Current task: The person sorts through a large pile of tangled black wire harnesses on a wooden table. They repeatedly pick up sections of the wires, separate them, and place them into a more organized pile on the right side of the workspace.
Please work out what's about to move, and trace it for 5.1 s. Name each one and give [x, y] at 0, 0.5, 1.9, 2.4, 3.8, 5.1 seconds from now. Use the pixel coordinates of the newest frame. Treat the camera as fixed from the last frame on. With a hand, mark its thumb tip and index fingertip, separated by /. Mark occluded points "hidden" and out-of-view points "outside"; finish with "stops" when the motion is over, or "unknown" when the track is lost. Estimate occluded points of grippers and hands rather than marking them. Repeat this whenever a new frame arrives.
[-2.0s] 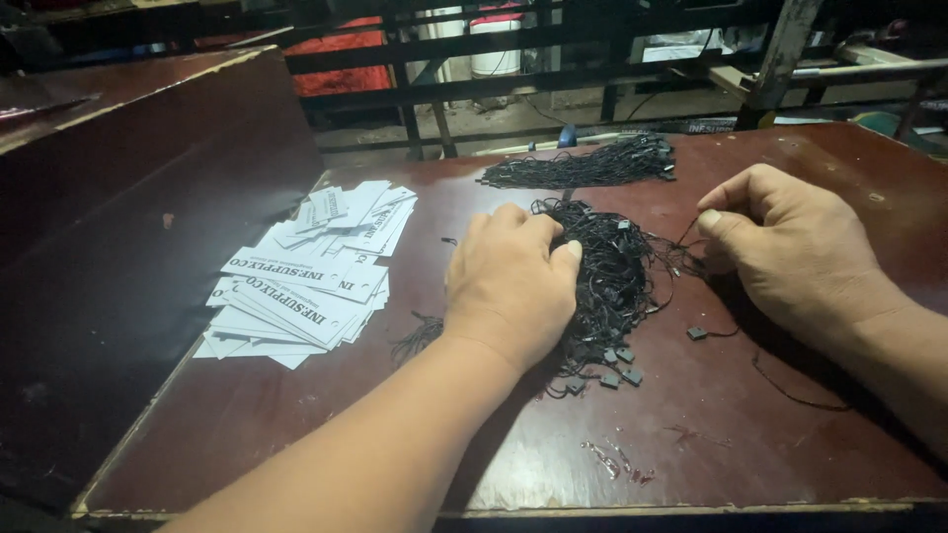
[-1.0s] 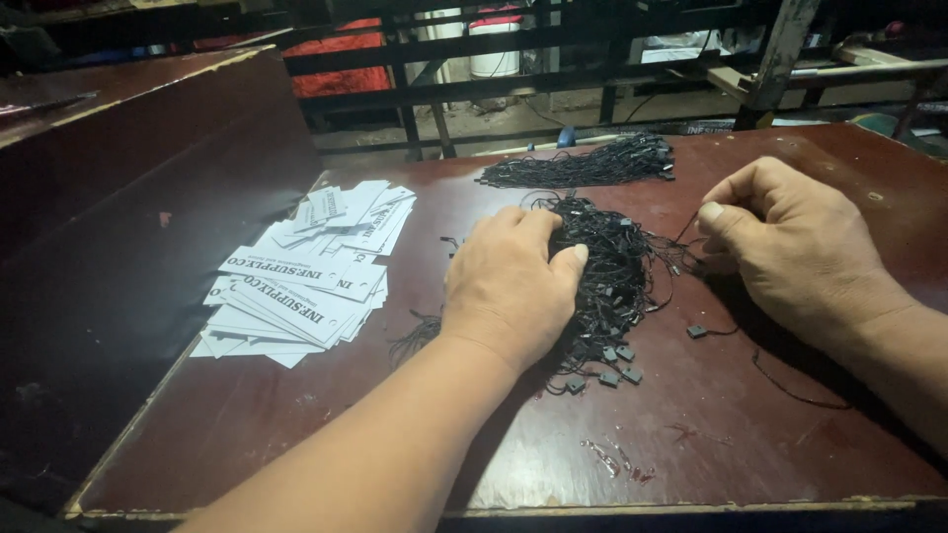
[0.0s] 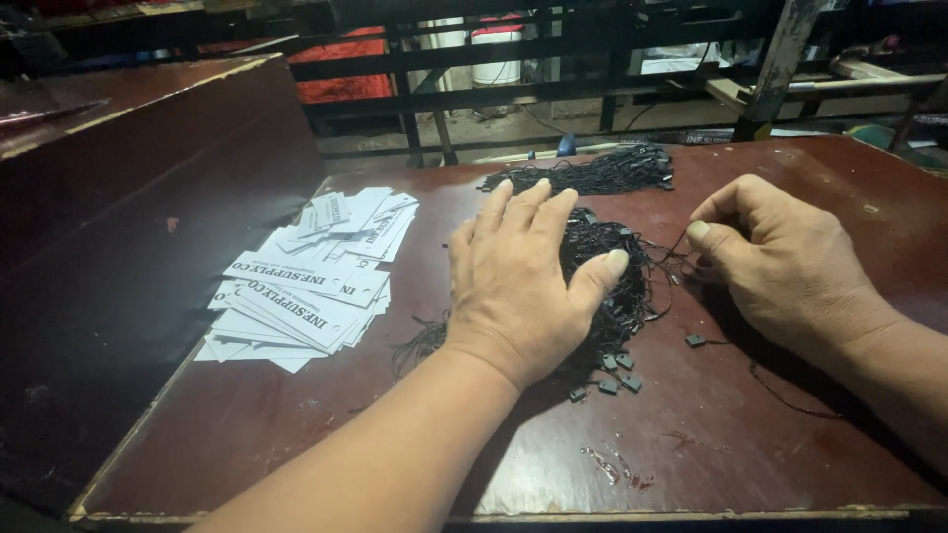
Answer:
tangled pile of black cords: [600, 296] [601, 302] [575, 303] stops
single black tag cord: [671, 249] [666, 252] [629, 201] [620, 233] [614, 219] [601, 219]
left hand: [618, 254]/[571, 196] [622, 270]/[593, 212] [498, 197]/[506, 228] [491, 230]/[495, 257] [544, 224]/[537, 252] [492, 213]/[500, 240]
right hand: [701, 225]/[695, 236] [697, 226]/[695, 233] [760, 193]/[755, 206] [713, 222]/[713, 238] [687, 229]/[675, 231] [706, 206]/[711, 219]

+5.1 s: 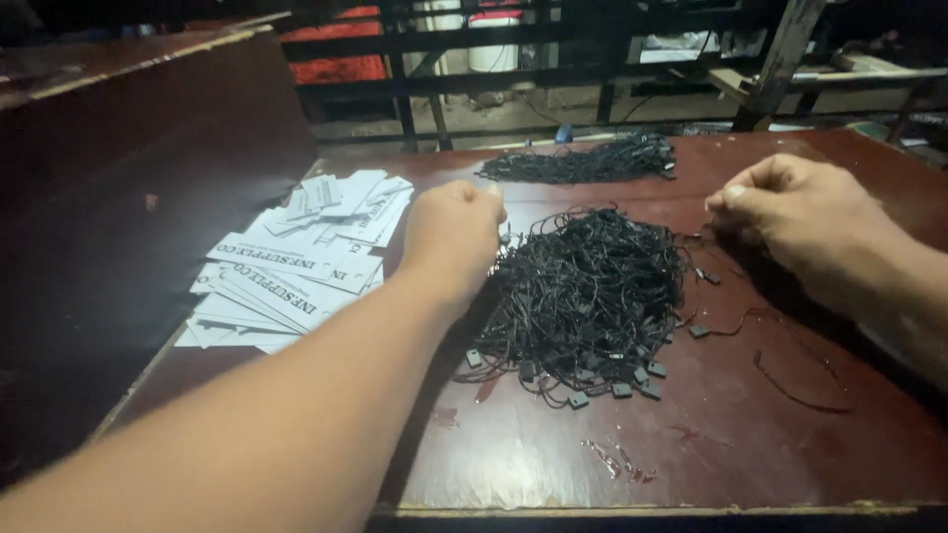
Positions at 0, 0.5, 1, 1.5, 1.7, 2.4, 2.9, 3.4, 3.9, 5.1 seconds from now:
single black tag cord: [607, 206] [592, 182] [590, 198] [594, 196] [595, 197] [593, 198] [590, 194] [580, 180] [578, 179] hidden
left hand: [493, 198]/[501, 226] [481, 179]/[493, 195] [486, 198]/[487, 201] [514, 209]/[510, 216] [513, 209]/[508, 203] [532, 209]/[505, 207] [526, 194]/[500, 197] [528, 181]/[495, 181] [514, 153]/[479, 153] [557, 187]/[546, 183]
right hand: [715, 195]/[719, 208] [696, 180]/[696, 194] [678, 193]/[681, 202] [682, 204]/[670, 197] [687, 203]/[674, 185] [688, 204]/[682, 205] [676, 199]/[676, 193] [646, 193]/[654, 183] [673, 157]/[670, 150] [605, 184]/[590, 179]

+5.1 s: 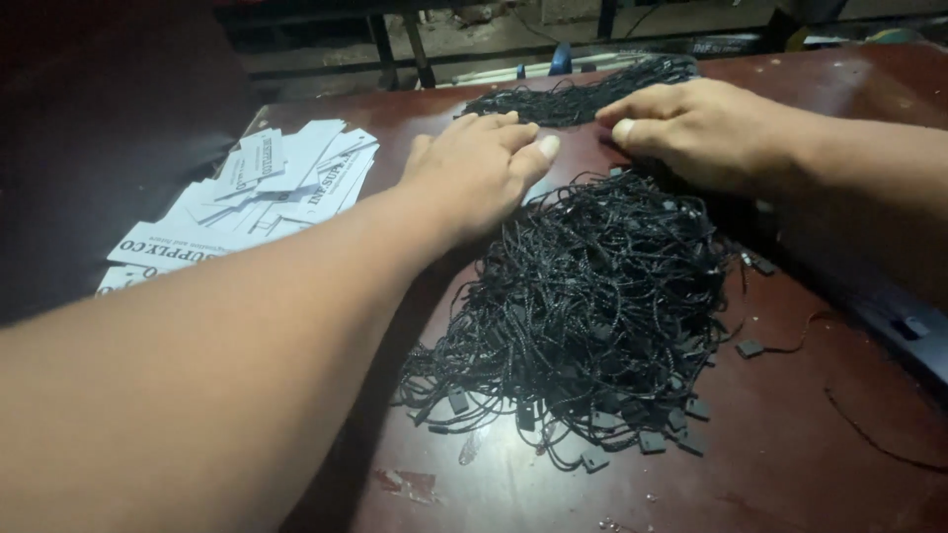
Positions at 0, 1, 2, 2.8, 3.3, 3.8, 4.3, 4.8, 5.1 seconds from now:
tangled pile of black cords: [590, 303] [590, 303] [652, 230] [647, 224] [593, 215] [576, 220] [639, 227] [646, 228] [655, 228]
single black tag cord: hidden [689, 169] [742, 148] [739, 137] [734, 138] [732, 144] [738, 148] [749, 147] [786, 146]
left hand: [555, 139]/[540, 129] [548, 152]/[507, 216] [625, 249]/[643, 186] [576, 254]/[609, 204] [913, 486]/[836, 330] [827, 321]/[693, 165] [600, 177]/[546, 163] [627, 247]/[572, 171] [630, 234]/[571, 169]
right hand: [617, 131]/[595, 122] [718, 158]/[721, 168] [763, 136]/[738, 128] [757, 143]/[754, 134] [774, 134]/[759, 126] [764, 140]/[761, 121] [767, 119]/[775, 132] [802, 117]/[800, 122] [842, 144]/[837, 125]

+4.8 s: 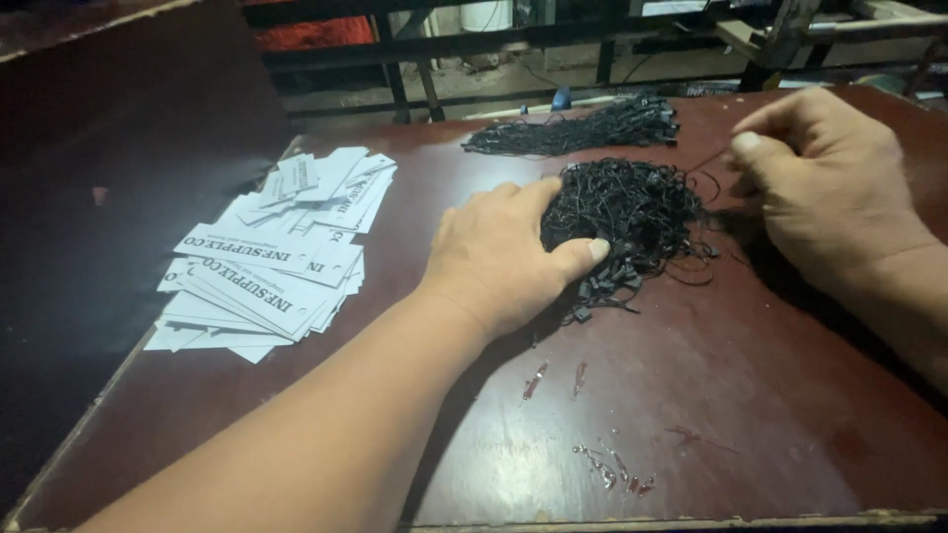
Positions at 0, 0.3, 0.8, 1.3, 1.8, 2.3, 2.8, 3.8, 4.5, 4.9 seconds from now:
tangled pile of black cords: [615, 225] [618, 221] [595, 256] stops
single black tag cord: [702, 164] [731, 163] [684, 188] [663, 149] [654, 156] [655, 178] [618, 172] stops
left hand: [599, 241]/[558, 184] [600, 228]/[557, 182] [662, 213]/[648, 216] [603, 135]/[594, 132] [581, 175]/[571, 188] [531, 199]/[521, 218] [547, 185]/[532, 206] [469, 185]/[478, 182] [481, 189]/[477, 177] [477, 184]/[477, 176]
right hand: [741, 140]/[739, 143] [773, 161]/[768, 145] [715, 177]/[705, 177] [717, 163]/[716, 156] [734, 157]/[727, 148] [743, 158]/[743, 146] [702, 173]/[685, 178] [740, 153]/[732, 142] [735, 155]/[743, 143] [744, 144]/[758, 139]

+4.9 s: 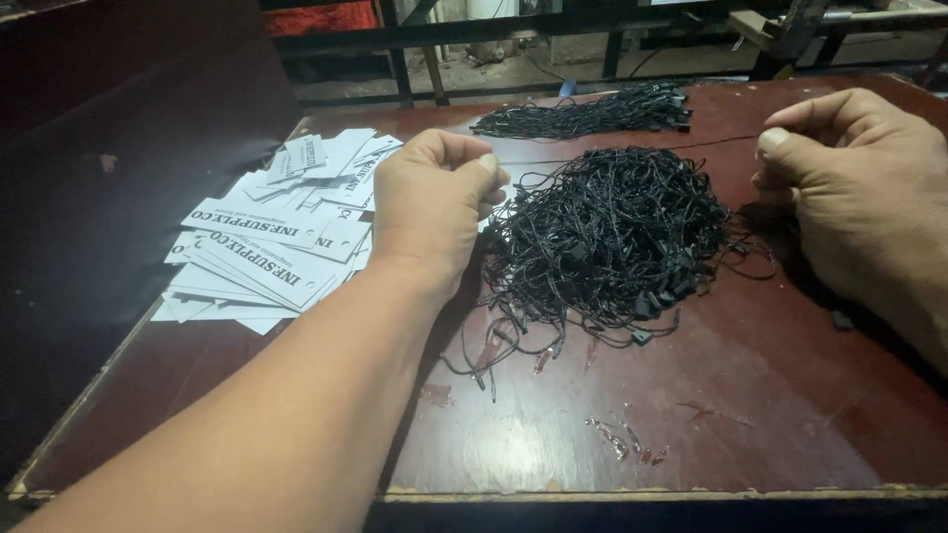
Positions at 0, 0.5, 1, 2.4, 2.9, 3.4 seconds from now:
single black tag cord: [628, 151] [634, 145] [606, 132] [594, 132] hidden hidden
left hand: [491, 164]/[492, 155] [490, 165]/[494, 159] [482, 129]/[480, 149] [493, 123]/[483, 124] [476, 136]/[480, 149] [568, 128]/[566, 152]
right hand: [762, 129]/[777, 123] [786, 114]/[788, 128] [721, 118]/[727, 127] [685, 120]/[706, 135] [738, 109]/[743, 116] [687, 140]/[659, 141]

